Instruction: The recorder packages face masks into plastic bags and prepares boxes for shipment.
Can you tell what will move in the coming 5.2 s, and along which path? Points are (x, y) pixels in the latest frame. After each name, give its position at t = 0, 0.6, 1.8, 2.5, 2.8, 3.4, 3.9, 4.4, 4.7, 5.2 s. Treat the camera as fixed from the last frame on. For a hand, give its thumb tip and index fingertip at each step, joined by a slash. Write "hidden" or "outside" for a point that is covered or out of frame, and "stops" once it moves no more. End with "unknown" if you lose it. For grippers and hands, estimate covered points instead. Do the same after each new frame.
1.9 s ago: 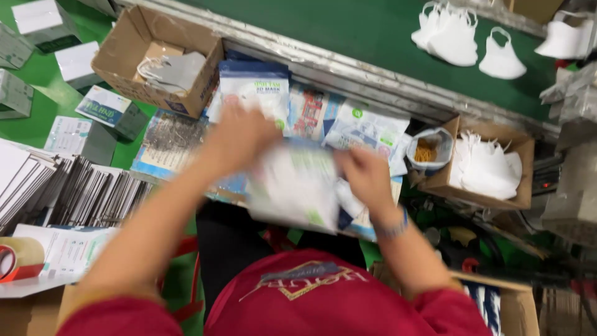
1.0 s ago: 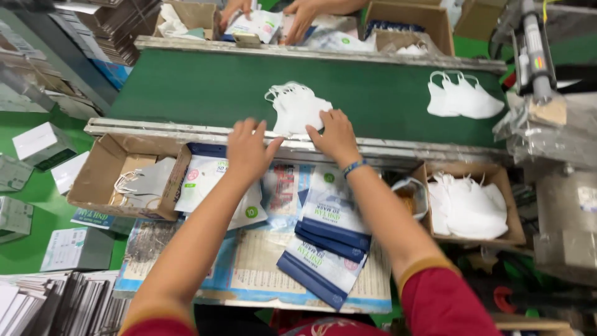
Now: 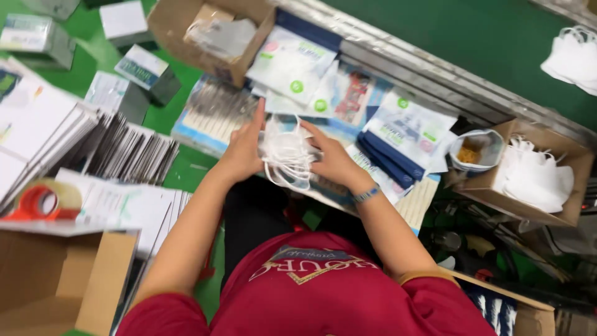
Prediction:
stack of white face masks: (286, 152) (306, 162) (392, 207) (361, 158) hidden hidden hidden hidden hidden hidden
white and blue mask pouch: (407, 129) (407, 129) (407, 130) (411, 144) (369, 171) (367, 222) (348, 218) (335, 169) (312, 61) (317, 91)
stack of filled mask pouches: (295, 71) (295, 71) (295, 71) (295, 71) (295, 71) (295, 71) (295, 71) (295, 71) (308, 69) (315, 89)
left hand: (278, 159)/(258, 97) (284, 167)/(284, 133) (390, 199)/(388, 186) (362, 152)/(364, 145) (352, 183)/(361, 167) (352, 211)/(349, 196) (329, 204)/(319, 201) (308, 150)/(297, 145) (302, 54)/(275, 26) (298, 96)/(272, 62)
right hand: (305, 166)/(302, 126) (303, 165)/(305, 148) (417, 131)/(411, 123) (370, 160)/(381, 128) (351, 194)/(345, 174) (367, 215)/(366, 211) (385, 190)/(391, 195) (373, 136)/(375, 138) (336, 38)/(347, 40) (326, 101)/(331, 81)

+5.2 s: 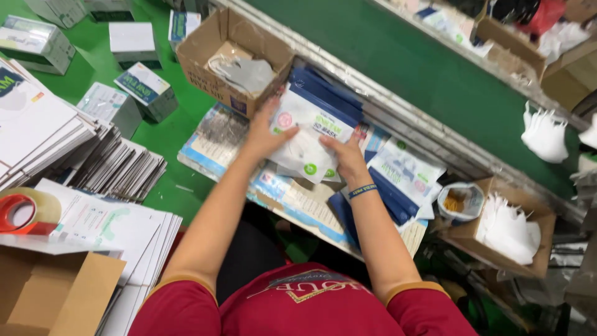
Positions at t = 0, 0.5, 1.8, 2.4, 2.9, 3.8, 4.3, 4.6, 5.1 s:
white and blue mask pouch: (312, 129) (310, 154) outside (29, 289) (34, 272) hidden hidden hidden hidden
stack of filled mask pouches: (312, 127) (310, 159) (2, 302) (43, 284) (42, 264) hidden hidden hidden hidden
stack of white face masks: (544, 136) (544, 136) (544, 136) (544, 136) (544, 136) (544, 136) (460, 70) (427, 54) (437, 48)
left hand: (295, 131)/(275, 98) (287, 187)/(276, 131) outside (23, 280)/outside (48, 268)/(1, 264) (270, 177)/(266, 160) (273, 179)/(272, 165) (327, 134)/(326, 112) (401, 68)/(388, 42)
right hand: (321, 139)/(327, 121) (324, 142)/(316, 131) (282, 279)/(274, 271) (300, 254)/(294, 249) (294, 249)/(291, 249) (417, 164)/(431, 143) (434, 91)/(447, 91) (394, 79)/(405, 73) (404, 77)/(411, 74)

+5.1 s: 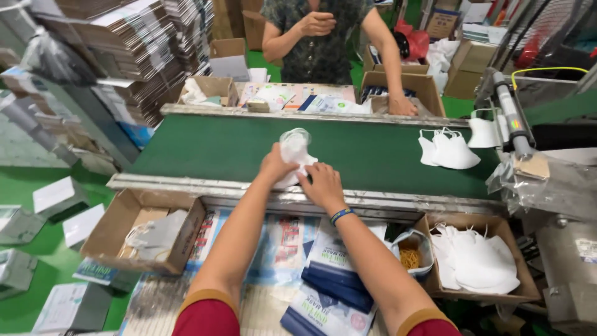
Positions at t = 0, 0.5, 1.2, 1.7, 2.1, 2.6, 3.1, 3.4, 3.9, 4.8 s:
stack of white face masks: (295, 157) (255, 276) (239, 322) outside outside outside (291, 321) (266, 319) (262, 335) hidden
white and blue mask pouch: (338, 257) (338, 257) (338, 257) (338, 257) (343, 256) (335, 259) (330, 267) (316, 269) (315, 275) outside
left hand: (299, 164)/(281, 149) (262, 294)/(252, 237) (245, 316)/(229, 287) outside outside/(309, 294) (343, 327)/(340, 302) (291, 298)/(298, 280) (270, 289)/(270, 279) (261, 317)/(265, 293) outside
right hand: (298, 175)/(306, 168) (272, 285)/(266, 267) (252, 307)/(258, 288) outside (348, 282)/(350, 280) (342, 267)/(337, 256) (325, 278)/(318, 269) (294, 301)/(292, 280) (305, 296)/(297, 286) outside

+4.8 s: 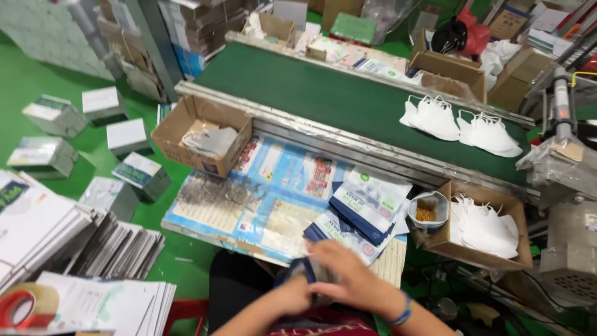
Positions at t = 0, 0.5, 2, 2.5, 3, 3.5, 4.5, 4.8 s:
white and blue mask pouch: (308, 278) (338, 284) (274, 168) stops
stack of white face masks: (431, 118) (431, 118) (344, 96) (329, 137) (259, 229) (288, 253) (349, 244) (333, 221)
white and blue mask pouch: (370, 201) (370, 201) (370, 201) (370, 201) (370, 201) (370, 201) (357, 195) (365, 197)
left hand: (323, 300)/(331, 276) (326, 274)/(318, 244) (331, 108)/(311, 109) (315, 166)/(301, 116) (261, 229)/(255, 204) (261, 288)/(268, 273) (342, 247)/(345, 224) (329, 220)/(336, 210)
right hand: (307, 289)/(294, 256) (339, 271)/(339, 270) (347, 120)/(355, 116) (331, 160)/(327, 149) (268, 216)/(274, 213) (319, 242)/(314, 237) (363, 195)/(358, 188) (362, 213)/(356, 204)

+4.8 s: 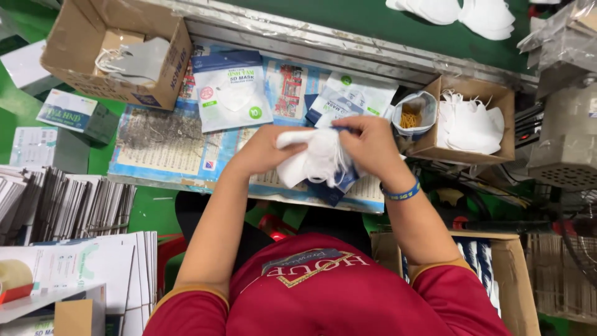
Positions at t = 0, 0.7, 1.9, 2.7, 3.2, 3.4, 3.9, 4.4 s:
stack of white face masks: (313, 157) (257, 144) (295, 183) (365, 163) (393, 171) (405, 152) outside (114, 31)
white and blue mask pouch: (347, 114) (326, 140) (362, 125) stops
single white face mask: hidden hidden hidden (439, 129) (471, 119) stops
left hand: (307, 149)/(314, 135) (250, 141)/(257, 122) (319, 174)/(303, 149) (486, 52)/(473, 71) (471, 85)/(463, 48) (376, 163)/(370, 130) outside (101, 12)/outside
right hand: (344, 134)/(336, 124) (328, 123)/(319, 111) (292, 194)/(282, 188) (386, 170)/(380, 157) (406, 183)/(399, 175) (408, 160)/(413, 144) (361, 158)/(352, 154) (354, 142)/(348, 138)

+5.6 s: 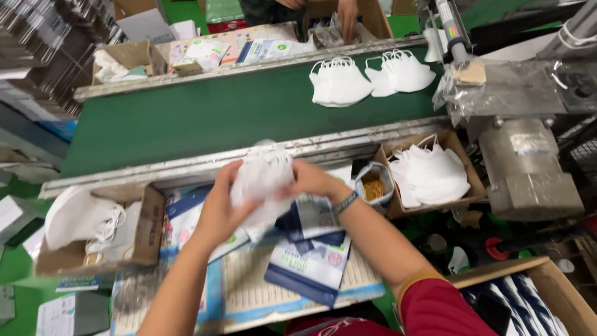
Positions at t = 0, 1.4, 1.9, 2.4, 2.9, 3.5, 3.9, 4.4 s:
white and blue mask pouch: (322, 213) (318, 207) (298, 218) (289, 217) (286, 238) outside (314, 335) (202, 252)
stack of white face masks: (262, 185) (238, 322) (318, 285) (287, 259) (258, 247) hidden hidden hidden
left hand: (258, 204)/(237, 162) (229, 326)/(227, 310) (310, 279)/(302, 234) (264, 262)/(274, 243) (268, 254)/(272, 235) (321, 331)/(319, 328) (300, 317)/(296, 311) (184, 220)/(186, 209)
right hand: (278, 196)/(268, 177) (287, 217)/(297, 210) (308, 221)/(306, 216) (303, 218)/(291, 215) (267, 275)/(254, 247) (324, 326)/(320, 313) (315, 303)/(315, 303) (308, 275)/(300, 263)

